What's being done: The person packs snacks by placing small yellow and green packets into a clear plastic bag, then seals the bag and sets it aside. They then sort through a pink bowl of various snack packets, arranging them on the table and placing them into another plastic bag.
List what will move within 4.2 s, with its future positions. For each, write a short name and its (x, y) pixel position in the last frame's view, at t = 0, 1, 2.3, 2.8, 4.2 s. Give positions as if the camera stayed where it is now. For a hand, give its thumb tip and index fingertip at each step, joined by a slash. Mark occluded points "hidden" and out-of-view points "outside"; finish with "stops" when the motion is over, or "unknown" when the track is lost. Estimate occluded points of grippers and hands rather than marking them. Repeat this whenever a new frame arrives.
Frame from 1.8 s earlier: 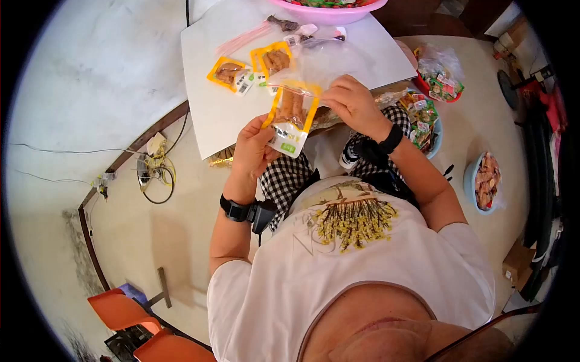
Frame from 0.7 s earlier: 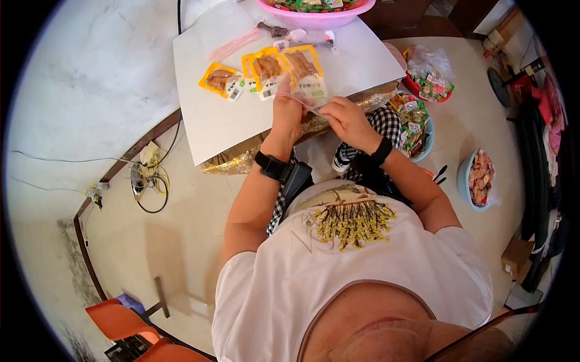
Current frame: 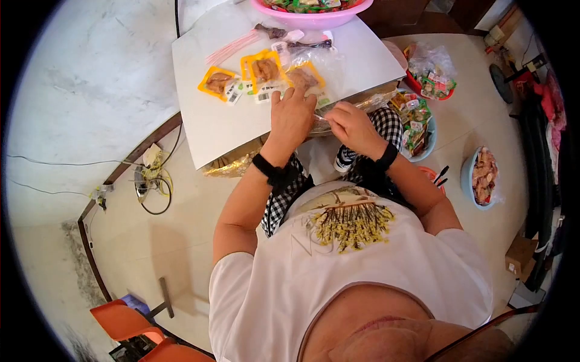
yellow snack packet: (266, 74) (265, 77) (264, 87) (257, 151) (298, 124)
clear zip bag: (314, 86) (309, 92) (303, 92) (307, 91) (320, 89)
left hand: (310, 113)/(310, 101) (291, 109)/(289, 110) (245, 90)/(240, 90) (232, 153)/(231, 154) (278, 125)/(280, 117)
right hand: (332, 122)/(330, 119) (326, 131)/(322, 127) (325, 132)/(326, 130) (320, 125)/(320, 121) (334, 126)/(335, 120)

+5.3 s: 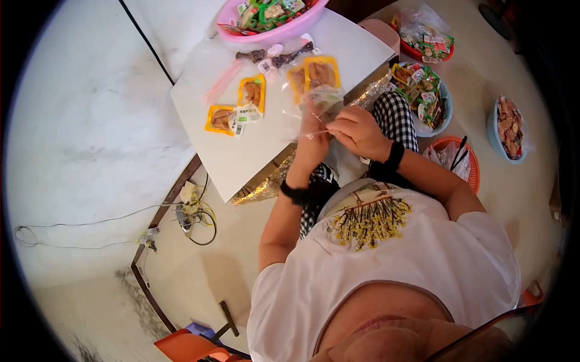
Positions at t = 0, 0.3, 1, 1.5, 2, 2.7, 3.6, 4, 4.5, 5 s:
dark drumstick packet: (255, 55) (255, 55) (255, 55) (255, 55) (257, 55) (260, 56) (239, 50) stops
dark drumstick packet: (285, 59) (285, 59) (285, 59) (285, 59) (285, 59) (285, 59) (285, 59) (286, 58) (199, 50) (206, 51)
stack of clear zip bags: (211, 69) (211, 69) (211, 69) (207, 68) (204, 82) stops
left hand: (337, 126)/(329, 101) (210, 175)/(212, 162) (219, 64)/(210, 53) (221, 81)/(224, 77) (238, 62)/(245, 49) (259, 59)/(244, 47) (226, 55)/(222, 55) (277, 70)/(271, 59) (195, 65)/(195, 62) (211, 61)/(207, 61)
right hand: (332, 132)/(333, 130) (330, 104)/(329, 102) (317, 91)/(317, 89) stops

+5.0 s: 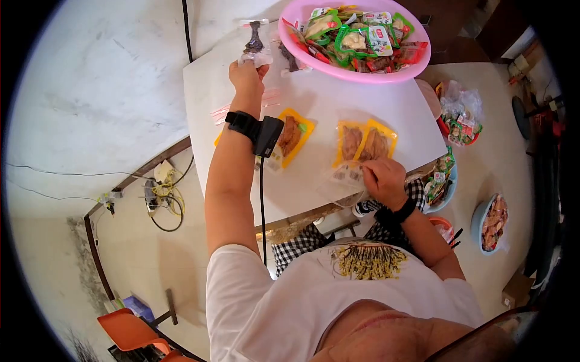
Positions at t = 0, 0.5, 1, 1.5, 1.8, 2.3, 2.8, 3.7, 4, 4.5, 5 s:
yellow snack packet: (350, 148) (350, 148) (333, 143) (340, 172) (346, 173) hidden hidden hidden hidden hidden hidden
yellow snack packet: (375, 147) (375, 147) (363, 134) (366, 160) (367, 161) (370, 152) (363, 150) (363, 150) (363, 150) (363, 150) (371, 146)
yellow snack packet: (289, 138) (289, 138) (281, 147) (295, 242) (335, 219) (340, 153) (332, 142) (332, 142) (332, 142) (332, 142) (338, 136)
yellow snack packet: (221, 139) (221, 139) (221, 139) (221, 139) (221, 139) (221, 139) (221, 139) (253, 195) (249, 201) (310, 289) (363, 220)
clear zip bag: (360, 158) (360, 160) (345, 156) (354, 193) (360, 197) (361, 186) (347, 186) (344, 185) (349, 193) (358, 198) (369, 187)
dark drumstick packet: (255, 45) (278, 54) stops
left hand: (253, 58)/(248, 55) (265, 106)/(259, 98) (276, 149)/(265, 143) (279, 239)/(283, 236) (324, 226)/(333, 214) (330, 189)/(333, 170) (334, 201)/(337, 191) (256, 192)/(232, 176) (249, 193)/(231, 182) (283, 261)/(285, 246) (335, 198)/(338, 183)
right hand: (367, 168)/(367, 166) (366, 168)/(368, 167) (349, 161)/(353, 159) (369, 206)/(372, 201) (364, 219)/(366, 216) (353, 225)/(356, 220) (352, 222)/(355, 218) (351, 223)/(353, 219) (354, 229)/(357, 226) (358, 228)/(361, 224) (360, 231)/(362, 228)

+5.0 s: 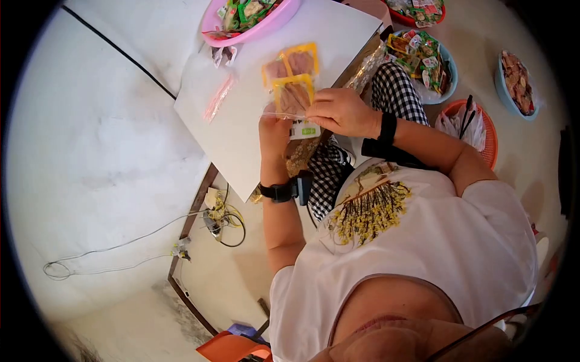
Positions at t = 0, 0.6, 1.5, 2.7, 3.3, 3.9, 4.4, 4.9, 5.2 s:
yellow snack packet: (296, 105) (302, 69) hidden hidden hidden hidden hidden hidden hidden
clear zip bag: (290, 81) (297, 78) (288, 95) (250, 100) (242, 113) (234, 130) (239, 131) (243, 122) (241, 117)
left hand: (293, 112)/(291, 102) (305, 94)/(297, 79) (285, 141)/(288, 134) (198, 119)/(197, 118) (189, 124)/(194, 122) (189, 131)/(193, 130) (193, 129)/(197, 127) stops
right hand: (314, 120)/(314, 116) (319, 117)/(319, 112) (334, 130)/(322, 125) (254, 44)/(258, 36) (241, 50)/(248, 45) (195, 97)/(188, 82) (210, 113)/(212, 105) (224, 84)/(227, 76) (232, 71)/(237, 62)

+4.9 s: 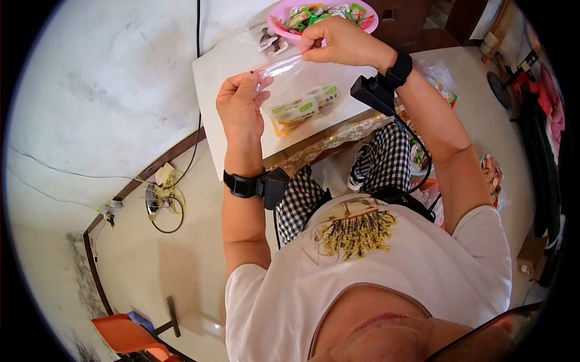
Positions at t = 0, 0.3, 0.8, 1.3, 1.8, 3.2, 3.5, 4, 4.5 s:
clear zip bag: (297, 96) (297, 91) (318, 86) (480, 139) (473, 211) hidden hidden hidden hidden
left hand: (249, 74)/(251, 75) (246, 74)/(249, 75) (247, 73)/(248, 73) (296, 107)/(297, 104) (303, 125)/(300, 124) (250, 113)/(237, 104) (254, 106)/(234, 99) stops
right hand: (307, 57)/(310, 53) (319, 52)/(324, 50) (354, 50)/(357, 48) (508, 137)/(509, 142) (481, 220)/(478, 225) (472, 176)/(472, 177) (469, 111)/(458, 105) (390, 72)/(377, 65) (327, 16)/(329, 12)

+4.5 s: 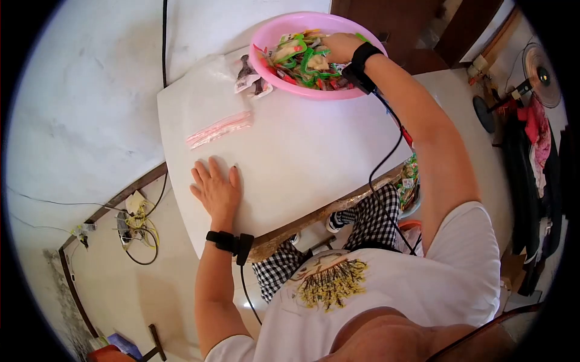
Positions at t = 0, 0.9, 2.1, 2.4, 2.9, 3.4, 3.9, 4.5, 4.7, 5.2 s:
green snack packet: (323, 62) hidden (256, 152) (256, 152) (256, 152) (256, 152) (226, 161) (197, 177) stops
green snack packet: hidden hidden (290, 51) (309, 52) (292, 114) (283, 143) (244, 151) (226, 162) stops
left hand: (232, 170)/(209, 159) (233, 170)/(211, 159) (230, 171)/(210, 160) (231, 171)/(211, 160) (231, 171)/(211, 161) (231, 171)/(212, 162) (228, 169)/(207, 155) (239, 173)/(223, 155) stops
right hand: (327, 58)/(330, 50) (252, 146)/(253, 137) (310, 76)/(300, 64) (317, 54)/(316, 46) (312, 105)/(300, 93) (280, 126)/(267, 118) (246, 175)/(233, 147) (335, 60)/(318, 43) (347, 66)/(322, 48) (343, 34)/(342, 35)

